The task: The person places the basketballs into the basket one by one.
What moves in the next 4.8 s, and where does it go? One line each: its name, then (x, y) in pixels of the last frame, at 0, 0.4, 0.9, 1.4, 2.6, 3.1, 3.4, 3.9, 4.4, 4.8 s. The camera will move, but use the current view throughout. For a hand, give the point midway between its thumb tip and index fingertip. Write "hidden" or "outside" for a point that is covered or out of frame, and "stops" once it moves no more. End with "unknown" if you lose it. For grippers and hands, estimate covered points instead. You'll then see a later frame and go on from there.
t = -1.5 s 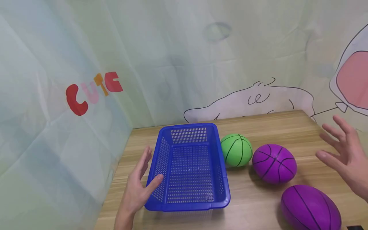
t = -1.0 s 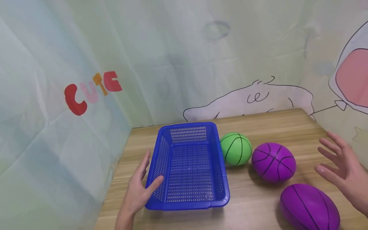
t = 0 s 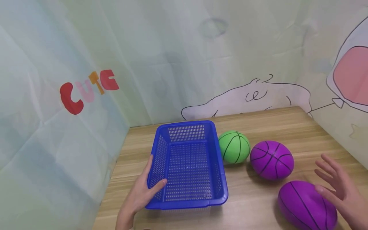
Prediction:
purple basketball: (307, 206) (307, 206) (307, 206) (305, 205) (311, 194) (313, 169) (307, 158) (297, 141) (281, 137) (266, 135)
right hand: (310, 169) (304, 178) (299, 184) (294, 186) (301, 173) (306, 150) (301, 140) (293, 127) (276, 122) (261, 120)

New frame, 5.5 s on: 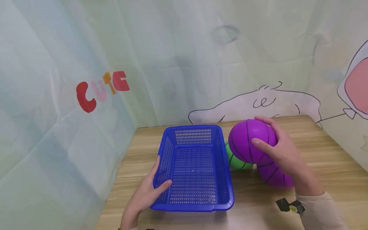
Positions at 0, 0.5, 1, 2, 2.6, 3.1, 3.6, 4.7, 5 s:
purple basketball: (252, 141) (238, 145) (227, 147) (211, 152) (205, 157) (203, 167) (202, 173) (202, 182) (203, 181)
right hand: (247, 127) (230, 132) (219, 134) (203, 140) (196, 146) (192, 157) (189, 165) (187, 176) (187, 174)

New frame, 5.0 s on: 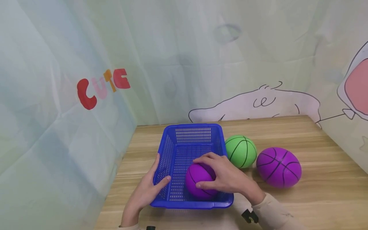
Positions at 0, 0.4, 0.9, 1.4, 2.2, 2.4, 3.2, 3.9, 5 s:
right hand: (187, 172) (189, 170) (194, 159) (227, 136) (273, 131) (275, 132) (279, 142) (277, 152) (274, 160)

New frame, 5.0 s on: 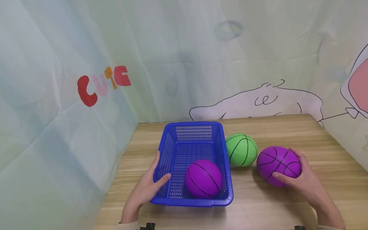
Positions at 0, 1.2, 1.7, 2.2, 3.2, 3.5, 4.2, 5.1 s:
purple basketball: (279, 166) (285, 148) (267, 137) (243, 130) (217, 130) (213, 130) (207, 132) (202, 140)
right hand: (275, 159) (282, 142) (263, 132) (240, 126) (213, 127) (208, 126) (201, 128) (195, 135)

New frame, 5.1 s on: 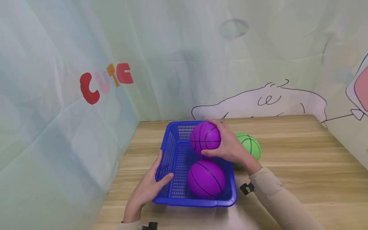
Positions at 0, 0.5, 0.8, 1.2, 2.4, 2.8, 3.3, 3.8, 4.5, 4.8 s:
purple basketball: (206, 139) (204, 144) (204, 143) (206, 142) (207, 148) stops
right hand: (197, 135) (197, 140) (199, 141) (201, 141) (228, 118) (245, 112) (249, 114) (245, 123) (236, 135) (235, 137)

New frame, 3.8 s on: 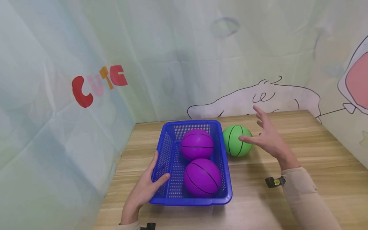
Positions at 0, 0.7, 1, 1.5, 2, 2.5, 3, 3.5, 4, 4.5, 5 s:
green basketball: (237, 141) (237, 141) (237, 141) (238, 140) (240, 127) (222, 121) (195, 133) (186, 137) (181, 144) (177, 150) (171, 156)
right hand: (239, 121) (232, 133) (230, 135) (231, 135) (235, 122) (217, 118) (191, 129) (181, 133) (176, 140) (173, 147) (181, 145)

